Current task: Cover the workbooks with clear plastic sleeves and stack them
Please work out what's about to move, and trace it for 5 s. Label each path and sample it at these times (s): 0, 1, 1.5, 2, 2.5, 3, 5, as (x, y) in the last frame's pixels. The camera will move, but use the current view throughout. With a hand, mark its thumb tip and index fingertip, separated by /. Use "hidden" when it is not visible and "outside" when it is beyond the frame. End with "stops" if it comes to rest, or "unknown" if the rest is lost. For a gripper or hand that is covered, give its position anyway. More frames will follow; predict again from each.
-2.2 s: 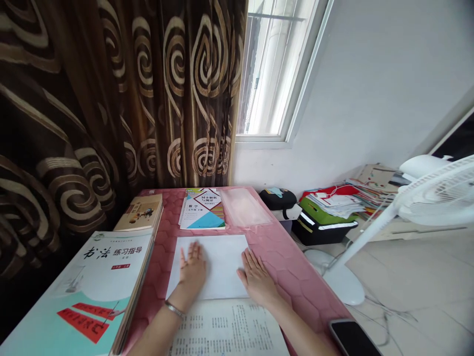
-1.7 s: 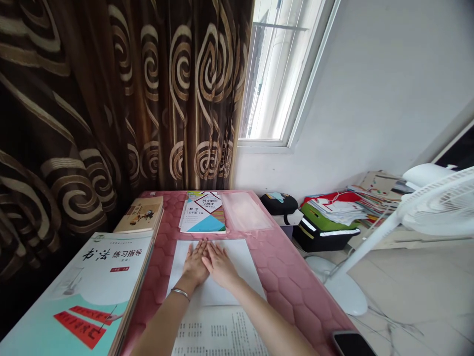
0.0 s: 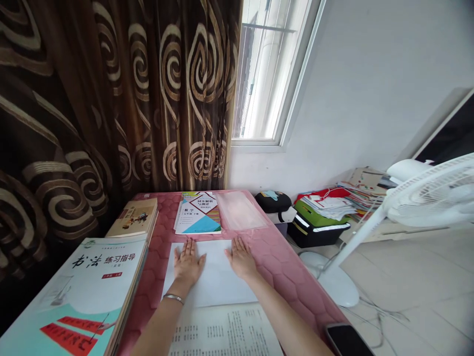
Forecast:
left hand: (202, 255)/(194, 242) (176, 295)/(171, 278) (175, 295)/(172, 278) (175, 293)/(171, 278) (194, 298)/(194, 279) (262, 294)/(254, 273) outside
right hand: (225, 249)/(233, 239) (171, 249)/(180, 247) (168, 273)/(178, 263) (171, 259)/(175, 246) (243, 268)/(237, 263) (241, 246)/(247, 247) (236, 244)/(235, 241)

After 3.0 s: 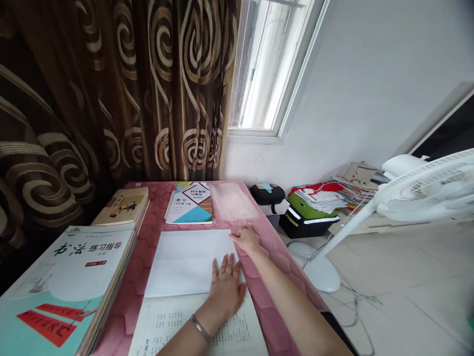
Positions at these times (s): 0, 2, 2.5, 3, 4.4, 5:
white and tan Chinese workbook in a clear sleeve: (196, 295) (198, 294) (203, 293) (230, 297) (190, 289) (187, 286)
left hand: (247, 283)/(241, 262) outside/(255, 344) unknown
right hand: (231, 236)/(237, 238) (226, 234)/(225, 231) (199, 242)/(201, 233) (263, 250)/(273, 253) unknown

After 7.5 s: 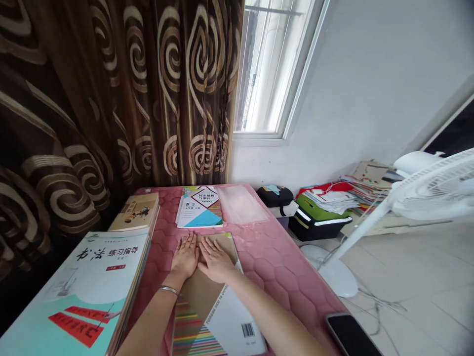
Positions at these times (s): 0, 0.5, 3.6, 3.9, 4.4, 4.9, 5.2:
white and tan Chinese workbook in a clear sleeve: (213, 292) (213, 292) (232, 296) (226, 295) (220, 292) (217, 287) (217, 287)
left hand: (196, 249)/(195, 236) (206, 259)/(202, 244) (271, 310)/(263, 305) (211, 282)/(208, 263) (216, 251)/(211, 237) (205, 247)/(203, 234) (206, 245)/(202, 232)
right hand: (200, 259)/(201, 243) (221, 247)/(224, 233) (248, 260)/(243, 258) (244, 260)/(237, 254) (242, 261)/(238, 251) (208, 253)/(207, 239) (218, 245)/(223, 233)

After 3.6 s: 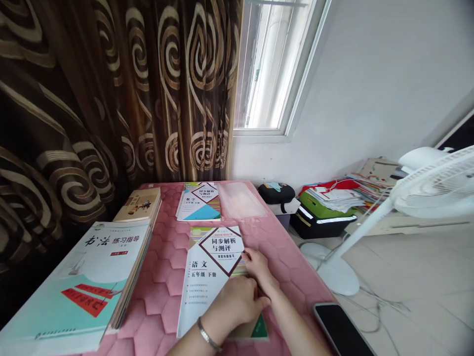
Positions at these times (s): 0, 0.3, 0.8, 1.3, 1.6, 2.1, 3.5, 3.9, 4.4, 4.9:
white and tan Chinese workbook in a clear sleeve: (220, 278) (215, 276) (209, 273) (201, 263) stops
left hand: (259, 295)/(253, 292) (207, 270)/(205, 253) (213, 242)/(209, 230) (203, 239)/(201, 227) (204, 237)/(201, 225) (202, 285)/(202, 262) (188, 314)/(195, 286) (200, 316)/(211, 296) (188, 317)/(195, 302) (176, 317)/(185, 303)
right hand: (243, 252)/(239, 250) (239, 251)/(233, 246) (237, 252)/(234, 244) (205, 243)/(204, 231) (215, 237)/(220, 227) (220, 237)/(225, 226) (238, 316)/(228, 286) (215, 323)/(214, 290) (235, 317)/(230, 307) (254, 313)/(248, 308)

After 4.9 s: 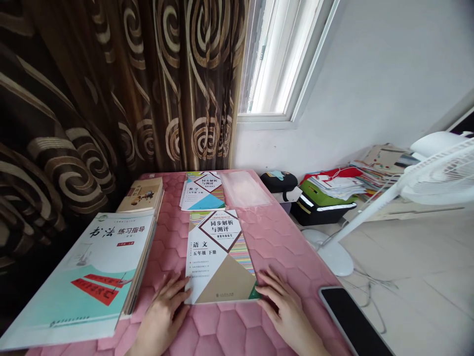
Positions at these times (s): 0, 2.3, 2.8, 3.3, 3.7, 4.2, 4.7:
white and tan Chinese workbook in a clear sleeve: (219, 252) (214, 273) (222, 237) stops
left hand: (186, 303)/(194, 290) (175, 302)/(177, 280) (181, 239)/(185, 230) (186, 242)/(188, 236) (216, 262)/(221, 255) (189, 264)/(197, 260) (174, 265)/(182, 262)
right hand: (261, 297)/(255, 293) (255, 243)/(256, 247) (259, 242)/(258, 247) (258, 241)/(258, 246) (229, 261)/(230, 261) (248, 260)/(246, 257) (264, 258)/(258, 257)

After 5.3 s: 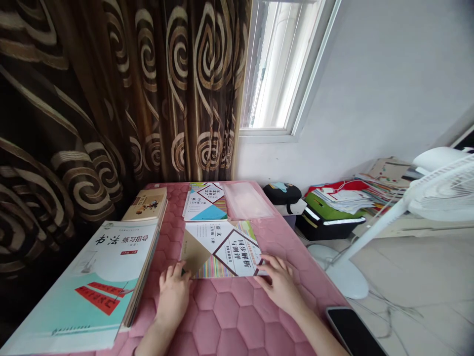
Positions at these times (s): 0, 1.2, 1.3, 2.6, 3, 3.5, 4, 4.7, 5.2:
white and tan Chinese workbook in a clear sleeve: (223, 248) (223, 248) (223, 248) (212, 272) (216, 254) (214, 242) stops
left hand: (185, 277)/(192, 276) (177, 274)/(184, 276) (177, 274)/(184, 275) (198, 298)/(207, 294) (182, 251)/(192, 248) (184, 239)/(193, 237) (190, 245)/(194, 236) (221, 290)/(225, 271) (217, 282)/(224, 271)
right hand: (258, 275)/(255, 271) (268, 271)/(261, 269) (268, 270)/(261, 269) (222, 238)/(224, 238) (235, 237)/(234, 245) (236, 237)/(234, 233) (237, 239)/(234, 230) (238, 247)/(234, 238) (219, 281)/(218, 267)

